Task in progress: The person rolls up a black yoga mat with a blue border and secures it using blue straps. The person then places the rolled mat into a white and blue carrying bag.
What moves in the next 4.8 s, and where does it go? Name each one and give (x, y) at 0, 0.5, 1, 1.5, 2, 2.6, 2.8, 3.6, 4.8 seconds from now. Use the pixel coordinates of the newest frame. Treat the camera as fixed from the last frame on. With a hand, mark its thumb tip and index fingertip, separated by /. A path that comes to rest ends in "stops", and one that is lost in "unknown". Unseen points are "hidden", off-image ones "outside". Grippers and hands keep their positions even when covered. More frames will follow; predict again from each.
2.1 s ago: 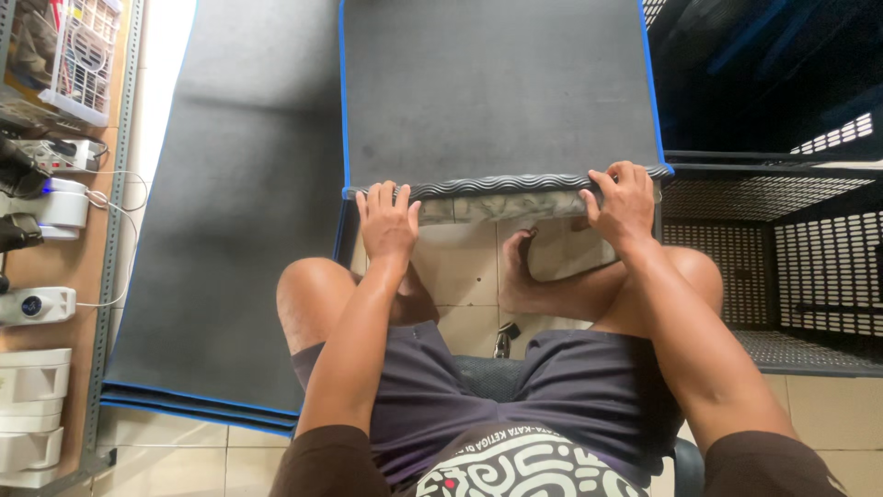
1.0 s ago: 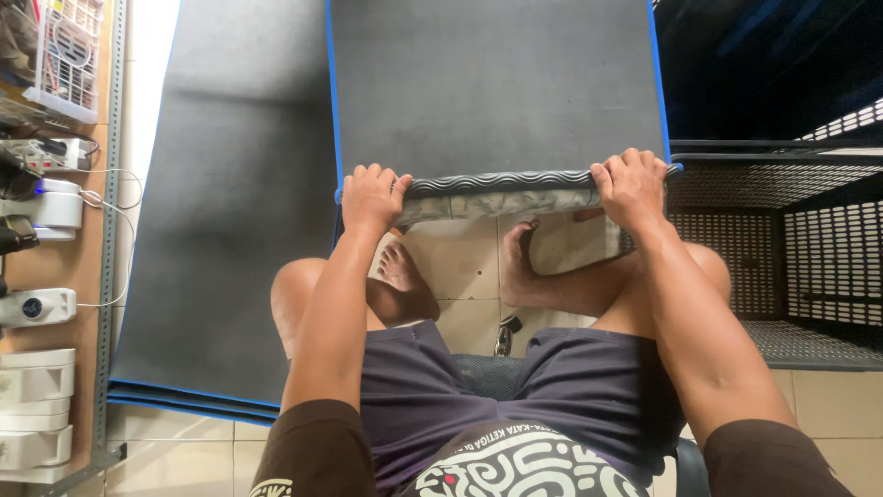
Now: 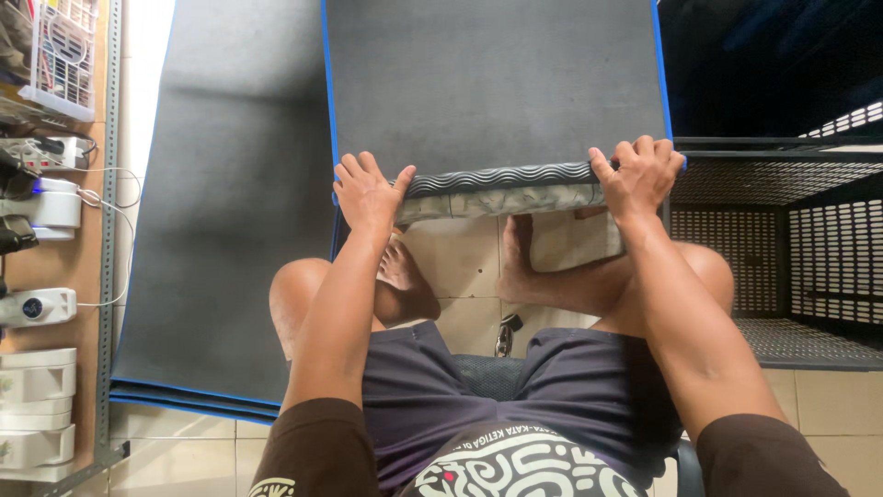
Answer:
left hand: (417, 172)/(368, 170) (413, 171)/(393, 182) (428, 199)/(399, 182) (425, 188)/(398, 179) (421, 175)/(394, 183) (415, 175)/(387, 188) (412, 172)/(389, 188) (418, 198)/(392, 184) (421, 166)/(405, 178)
right hand: (589, 154)/(620, 167) (586, 157)/(618, 165) (585, 181)/(612, 167) (586, 179)/(609, 158) (587, 165)/(610, 157) (598, 155)/(614, 170) (596, 152)/(613, 168) (597, 151)/(608, 158) (572, 161)/(597, 157)

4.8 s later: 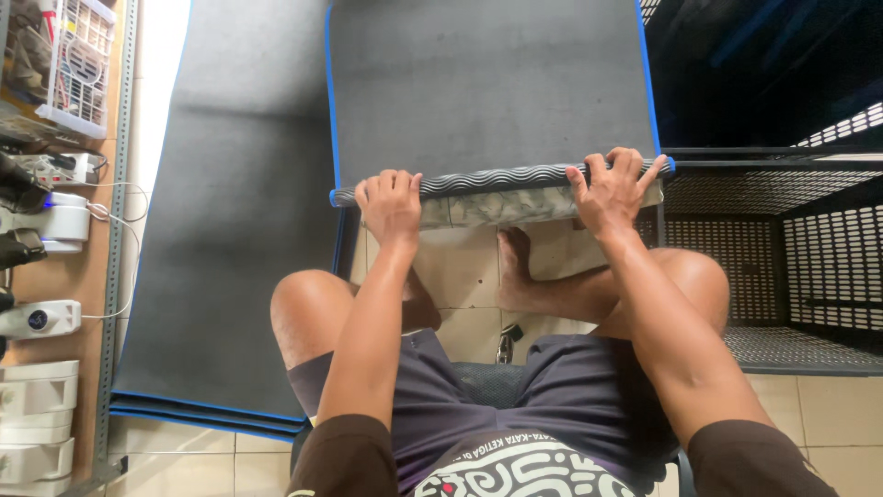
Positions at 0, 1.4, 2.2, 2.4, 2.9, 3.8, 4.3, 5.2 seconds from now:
black yoga mat with blue border: (493, 105) (494, 105) (496, 117) (497, 122) (497, 124) (495, 120) stops
left hand: (422, 176)/(406, 188) (472, 190)/(460, 164) (501, 202)/(473, 190) (505, 207)/(472, 200) (507, 205)/(472, 201) (481, 226)/(472, 194) (483, 217)/(475, 202) (478, 212)/(472, 189)
right hand: (567, 170)/(591, 166) (550, 180)/(557, 161) (519, 199)/(547, 183) (517, 202)/(551, 193) (524, 225)/(547, 185) (518, 222)/(550, 192) (521, 224)/(549, 191) (521, 215)/(538, 184)

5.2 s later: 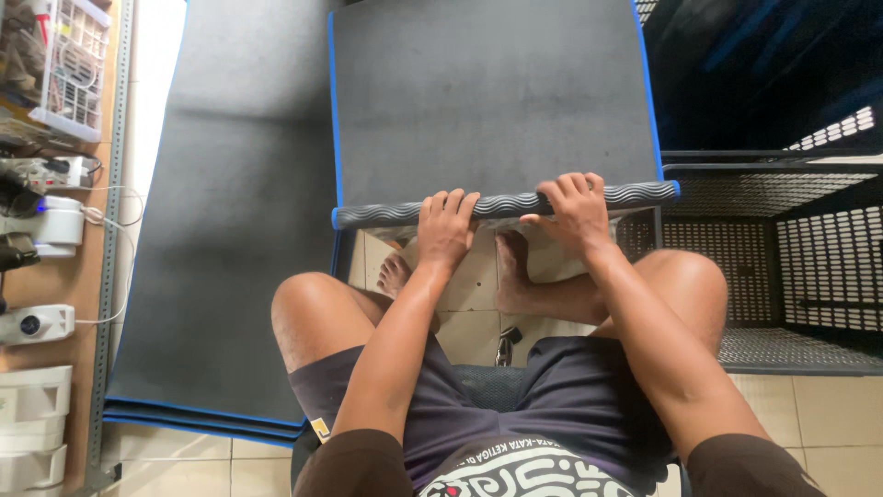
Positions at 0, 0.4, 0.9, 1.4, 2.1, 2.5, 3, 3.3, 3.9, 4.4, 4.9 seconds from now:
left hand: (481, 218)/(474, 194) (479, 232)/(471, 195) (466, 220)/(466, 212) (467, 217)/(466, 205) (471, 227)/(465, 203) (476, 236)/(468, 202) (477, 217)/(457, 197) (476, 210)/(456, 198) (493, 205)/(451, 188) (495, 225)/(454, 203) (495, 231)/(456, 196)
right hand: (523, 220)/(540, 189) (518, 223)/(536, 187) (513, 233)/(546, 207) (512, 236)/(546, 201) (519, 232)/(541, 204) (517, 227)/(542, 195) (518, 222)/(541, 195) (528, 223)/(545, 187) (517, 194)/(554, 183) (526, 220)/(549, 185) (529, 225)/(549, 193)

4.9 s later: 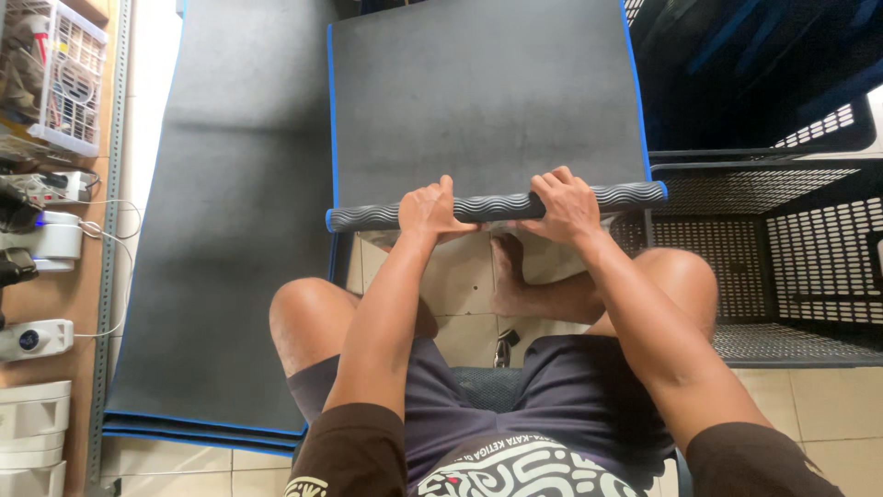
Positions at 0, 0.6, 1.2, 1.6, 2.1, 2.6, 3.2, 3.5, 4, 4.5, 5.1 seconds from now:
black yoga mat with blue border: (487, 120) (486, 113) (488, 114) (490, 105) (487, 99) (492, 113) (492, 118) stops
left hand: (485, 233)/(446, 199) (471, 232)/(452, 196) (462, 223)/(446, 197) (465, 221)/(440, 183) (469, 207)/(435, 179) (481, 225)/(438, 208) (480, 236)/(441, 206) (453, 230)/(436, 206) (460, 232)/(437, 201) (453, 234)/(438, 200) (463, 229)/(438, 203)
right hand: (519, 226)/(537, 194) (520, 227)/(536, 193) (507, 225)/(537, 187) (512, 210)/(535, 180) (505, 199)/(532, 169) (508, 215)/(547, 198) (510, 232)/(540, 198) (517, 235)/(535, 195) (513, 229)/(541, 192) stops

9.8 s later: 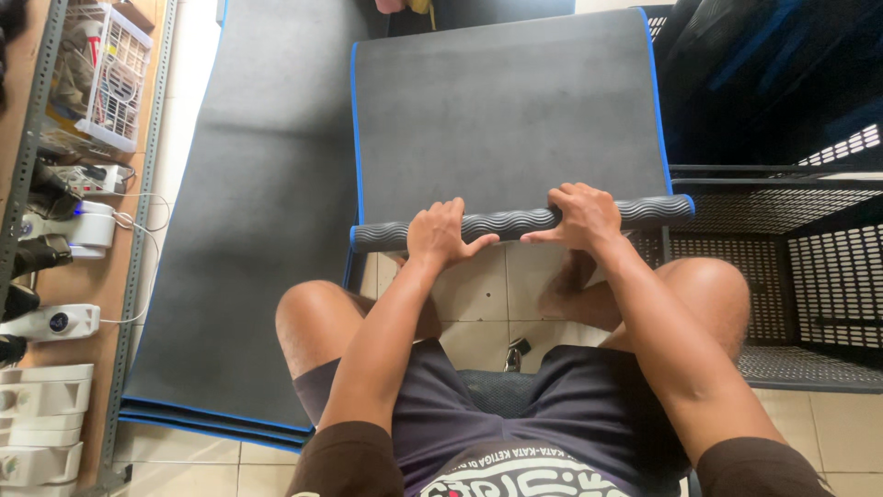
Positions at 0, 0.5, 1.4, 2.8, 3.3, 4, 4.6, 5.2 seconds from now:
left hand: (493, 240)/(458, 220) (489, 235)/(460, 210) (491, 218)/(457, 196) (489, 226)/(452, 212) (487, 214)/(451, 216) (479, 226)/(454, 197) (489, 233)/(451, 208) (477, 235)/(450, 198)
right hand: (525, 242)/(557, 209) (523, 231)/(556, 204) (520, 207)/(547, 184) (520, 227)/(548, 194) (520, 229)/(552, 193) (518, 211)/(549, 178) (531, 229)/(561, 185) (529, 223)/(559, 187)

